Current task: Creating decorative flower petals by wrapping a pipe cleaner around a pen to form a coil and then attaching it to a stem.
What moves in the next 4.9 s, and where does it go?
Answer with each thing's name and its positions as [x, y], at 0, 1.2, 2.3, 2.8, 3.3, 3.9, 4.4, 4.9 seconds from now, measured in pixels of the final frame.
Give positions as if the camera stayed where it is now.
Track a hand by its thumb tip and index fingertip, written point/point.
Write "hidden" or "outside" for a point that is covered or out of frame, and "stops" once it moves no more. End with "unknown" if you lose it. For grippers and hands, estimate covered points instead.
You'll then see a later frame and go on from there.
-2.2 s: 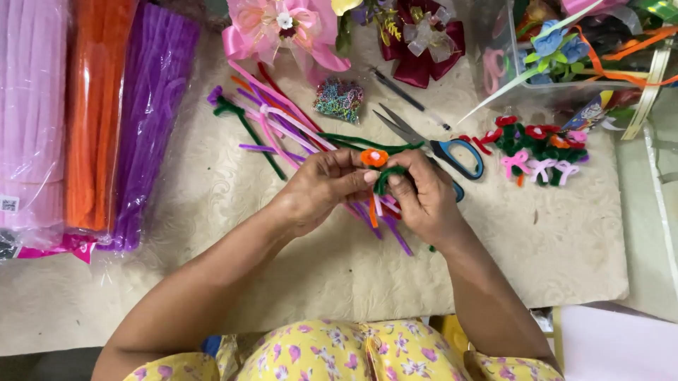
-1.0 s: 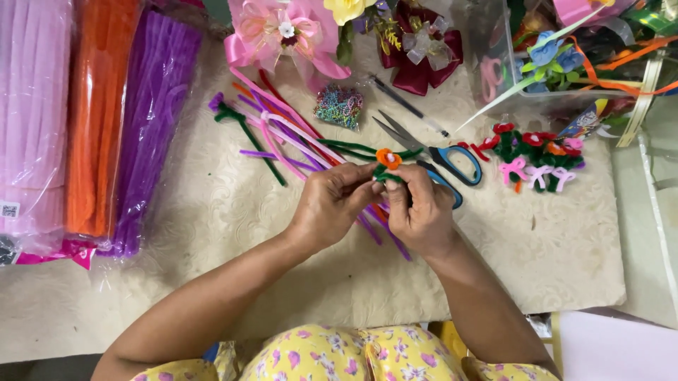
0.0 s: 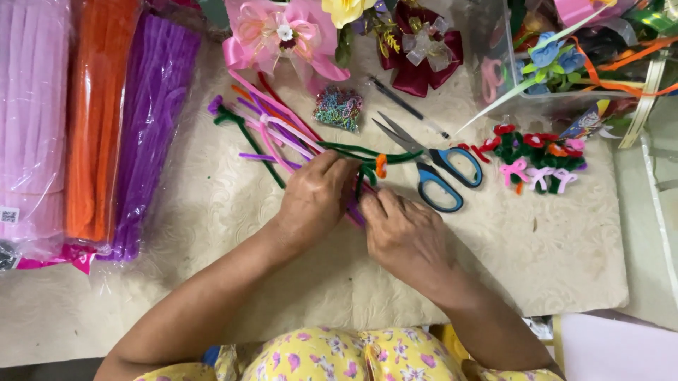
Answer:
orange pipe cleaner flower with green stem: [371, 170] [380, 177] [383, 177] [393, 180] [388, 172] [383, 164] [379, 178] [367, 185]
left hand: [355, 168]/[356, 167] [359, 178]/[361, 177] [364, 182]/[357, 183] [376, 192]/[377, 189] [370, 205]/[369, 209] [366, 177]/[364, 174] [372, 191]/[377, 188] [382, 204]/[374, 191]
right hand: [372, 208]/[371, 210] [378, 211]/[375, 210] [384, 211]/[381, 207] [389, 190]/[394, 193] [391, 222]/[392, 228] [374, 192]/[382, 215] [380, 203]/[373, 217] [372, 201]/[364, 218]

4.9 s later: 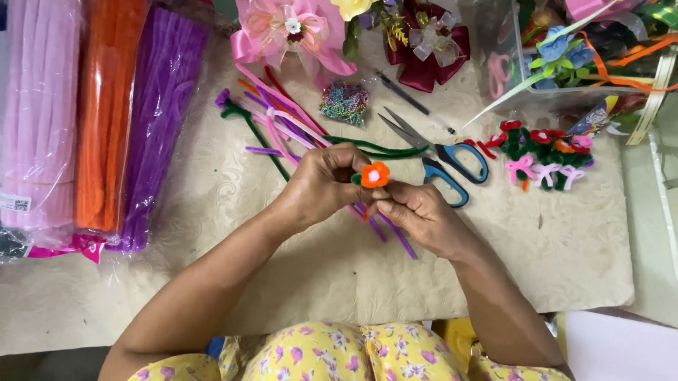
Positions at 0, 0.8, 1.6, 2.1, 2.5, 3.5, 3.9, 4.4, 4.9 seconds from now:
orange pipe cleaner flower with green stem: [373, 179] [367, 167] [374, 165] [376, 164] [370, 167] [384, 167] [375, 159] [368, 159] [371, 173]
left hand: [387, 198]/[379, 184] [385, 185]/[374, 185] [383, 187]/[376, 184] [375, 177]/[383, 176] [381, 182]/[379, 175] [377, 185]/[383, 165] [377, 180]/[376, 171] [375, 180]/[385, 170] [371, 188]/[368, 194]
right hand: [378, 194]/[369, 211] [373, 193]/[370, 213] [377, 195]/[372, 213] [381, 190]/[377, 203] [380, 190]/[372, 209] [374, 184]/[378, 212] [376, 180]/[375, 203] [382, 185]/[373, 201] [408, 166]/[398, 156]

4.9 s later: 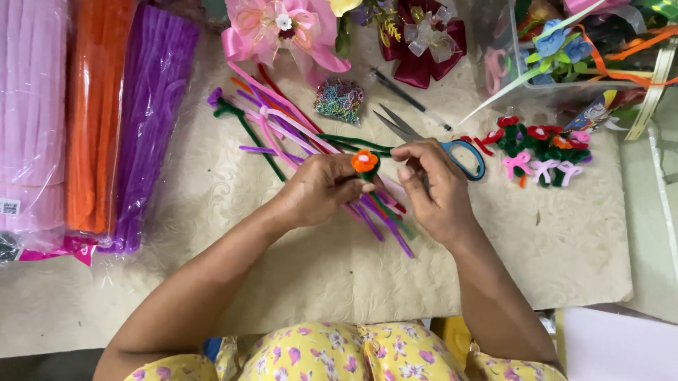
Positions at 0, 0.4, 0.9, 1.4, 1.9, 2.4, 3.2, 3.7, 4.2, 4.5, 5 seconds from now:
orange pipe cleaner flower with green stem: [368, 173] [377, 178] [382, 181] [387, 183] [387, 190] [392, 188] [388, 179] [388, 183] [436, 153] [427, 156] [407, 160]
left hand: [368, 187]/[365, 193] [372, 192]/[367, 198] [375, 194]/[371, 195] [379, 197]/[373, 199] [378, 204]/[375, 203] [388, 207]/[382, 200] [381, 188]/[385, 175] [384, 190]/[388, 175] [233, 108]/[233, 96] [223, 98]/[220, 94] [221, 112]/[204, 120]
right hand: [405, 165]/[395, 155] [383, 180]/[387, 163] [392, 184]/[391, 171] [406, 182]/[399, 149] [386, 189]/[386, 178] [398, 194]/[409, 189] [388, 207]/[387, 209] [391, 200]/[387, 213] [432, 181]/[416, 183] [426, 184]/[414, 184] [415, 186]/[415, 190]

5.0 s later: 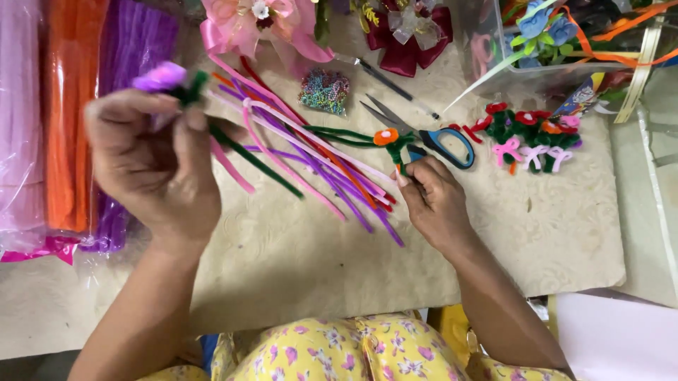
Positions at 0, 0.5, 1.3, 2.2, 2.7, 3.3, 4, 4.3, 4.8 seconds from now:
orange pipe cleaner flower with green stem: [393, 150] [381, 158] [360, 184] [356, 190] [358, 190] [386, 162] [393, 176] [386, 181] [375, 177]
purple pipe cleaner flower with green stem: [191, 99] [334, 173] [326, 162] [326, 162] [326, 162] [325, 166] [352, 185] [354, 182] [350, 179]
left hand: [189, 102]/[169, 110] [334, 174]/[325, 167] [359, 193]/[349, 197] [352, 200]/[354, 198] [351, 203]/[353, 200] [322, 172]/[304, 164] [349, 190]/[350, 193] [358, 187]/[360, 184] [360, 190]/[362, 186]
right hand: [402, 176]/[403, 181] [388, 185]/[389, 187] [370, 217]/[370, 211] [383, 217]/[380, 224] [374, 224]/[376, 228] [408, 196]/[413, 206] [417, 207]/[421, 221] [411, 214]/[413, 231] [392, 212]/[401, 226]

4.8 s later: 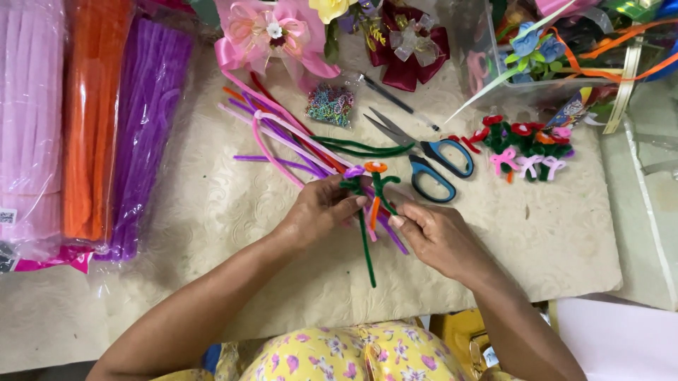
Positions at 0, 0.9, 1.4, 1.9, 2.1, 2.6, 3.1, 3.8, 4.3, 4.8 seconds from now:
orange pipe cleaner flower with green stem: [378, 185] [351, 189] [344, 189] [340, 179] [344, 179] [344, 178] [344, 178] [369, 167] [372, 168] [350, 183]
purple pipe cleaner flower with green stem: [355, 187] [330, 189] [323, 188] [322, 178] [325, 178] [326, 176] [325, 176] [314, 165] [336, 164] [346, 155]
blue-handled scissors: [417, 148] [417, 148] [417, 148] [417, 148] [417, 148] [417, 148] [440, 153] stops
pair of green pipe cleaners: [362, 149] [362, 149] [362, 149] [350, 148] [350, 150] [355, 153] [398, 149] [383, 159] stops
left hand: [364, 198]/[366, 194] [351, 199]/[348, 205] [346, 205]/[345, 204] [338, 196]/[336, 189] [341, 197]/[340, 189] [339, 193]/[339, 186] [338, 194]/[340, 185] [329, 177]/[334, 173] [346, 179]/[335, 170] [371, 207]/[352, 189]
right hand: [395, 219]/[404, 232] [382, 223]/[393, 230] [366, 193]/[354, 169] [377, 168]/[367, 152] [373, 168]/[366, 144] [377, 171]/[378, 162] [416, 177]/[421, 166] [378, 185]/[375, 186] [378, 184]/[375, 189] [362, 198]/[356, 202]

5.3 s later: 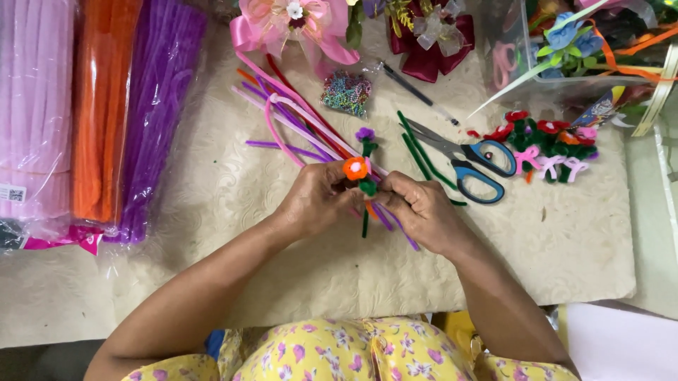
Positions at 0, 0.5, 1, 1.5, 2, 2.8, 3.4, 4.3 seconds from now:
orange pipe cleaner flower with green stem: [362, 180] [364, 175] [366, 176] [368, 179] [408, 144] [396, 141] [394, 135] [394, 135]
purple pipe cleaner flower with green stem: [368, 149] [368, 149] [368, 149] [368, 149] [368, 149] [370, 141] [368, 158] [387, 148]
left hand: [372, 191]/[368, 189] [386, 195]/[378, 179] [372, 196]/[373, 193] [365, 190]/[359, 187] [366, 174]/[363, 156] [369, 160]/[365, 158] [369, 173]/[365, 178] [378, 162]/[375, 159]
right hand: [378, 192]/[380, 205] [380, 192]/[382, 207] [381, 191]/[377, 208] [378, 192]/[374, 209] [421, 167]/[411, 173] [407, 157]/[404, 144] [377, 187]/[387, 205] [484, 198]/[484, 161]

